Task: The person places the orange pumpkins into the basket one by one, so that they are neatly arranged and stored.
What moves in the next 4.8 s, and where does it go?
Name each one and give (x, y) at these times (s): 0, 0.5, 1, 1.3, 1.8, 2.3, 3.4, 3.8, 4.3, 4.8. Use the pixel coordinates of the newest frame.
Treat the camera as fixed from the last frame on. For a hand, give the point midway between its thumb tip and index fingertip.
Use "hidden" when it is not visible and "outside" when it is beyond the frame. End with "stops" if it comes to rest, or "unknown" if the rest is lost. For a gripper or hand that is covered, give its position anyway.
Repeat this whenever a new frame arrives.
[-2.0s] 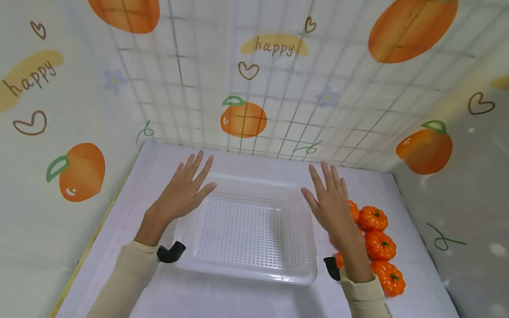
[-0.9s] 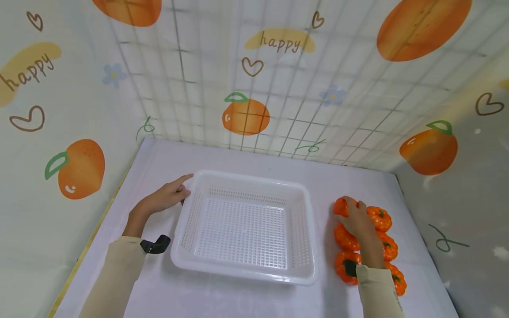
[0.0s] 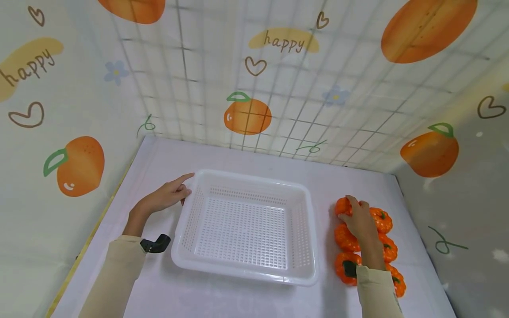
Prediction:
small orange pumpkin: (347, 209) (333, 178) (285, 169) (262, 175) (229, 194) (218, 204) stops
right hand: (355, 205) (340, 176) (295, 169) (273, 177) (242, 194) (231, 203) (284, 185) (351, 194) (388, 210) (383, 216)

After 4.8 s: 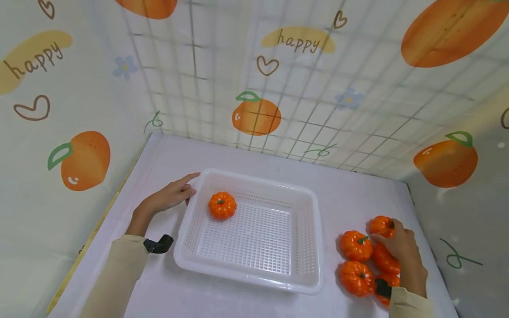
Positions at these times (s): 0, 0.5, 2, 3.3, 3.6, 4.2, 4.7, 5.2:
small orange pumpkin: (383, 229) (384, 229) (365, 196) (288, 181) (268, 190) (253, 206) (248, 209) (248, 210)
right hand: (393, 225) (394, 224) (378, 192) (300, 182) (282, 190) (267, 207) (261, 209) (261, 209)

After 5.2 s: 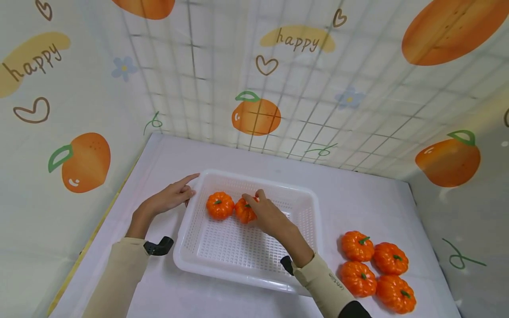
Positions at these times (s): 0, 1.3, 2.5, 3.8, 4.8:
small orange pumpkin: (357, 246) (357, 246) (357, 246) (355, 222) (326, 205)
right hand: (261, 209) (345, 195) (360, 233) (359, 213) (331, 196)

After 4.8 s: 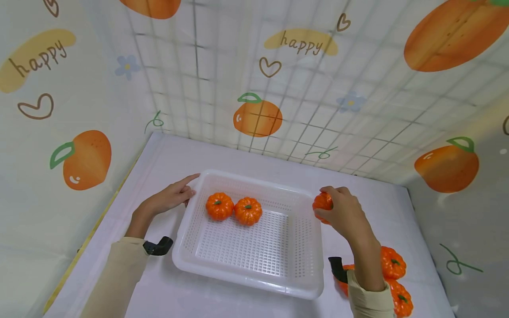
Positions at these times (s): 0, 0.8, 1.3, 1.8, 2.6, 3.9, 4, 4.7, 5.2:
small orange pumpkin: (326, 208) (298, 205) (287, 210) (280, 216) (276, 219) stops
right hand: (331, 198) (305, 199) (294, 204) (287, 210) (282, 213) (313, 200) (320, 200) (376, 233) (388, 247)

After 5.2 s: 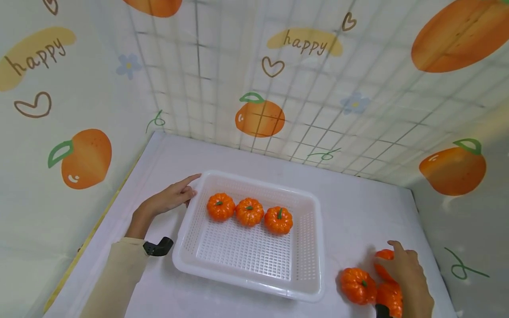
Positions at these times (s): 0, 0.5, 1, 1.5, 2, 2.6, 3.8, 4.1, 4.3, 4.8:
small orange pumpkin: (389, 266) (389, 265) (388, 262) (383, 243) (368, 223) (320, 206) (268, 202) (252, 208) (244, 212) (227, 223)
right hand: (391, 251) (393, 257) (393, 253) (390, 233) (374, 216) (328, 202) (278, 201) (263, 208) (254, 211) (238, 224)

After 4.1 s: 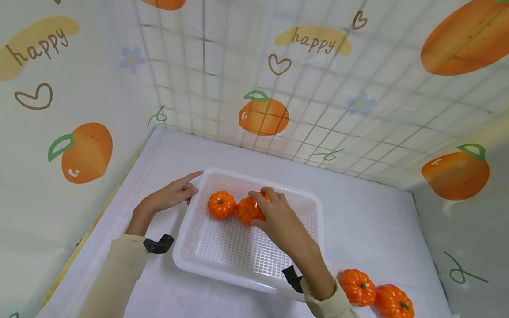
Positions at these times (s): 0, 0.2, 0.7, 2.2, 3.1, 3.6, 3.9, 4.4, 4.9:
small orange pumpkin: (256, 208) (248, 212) (230, 222) (213, 235) stops
right hand: (266, 207) (257, 210) (240, 223) (227, 236) (267, 216) (322, 218) (349, 228) (366, 259) (358, 277)

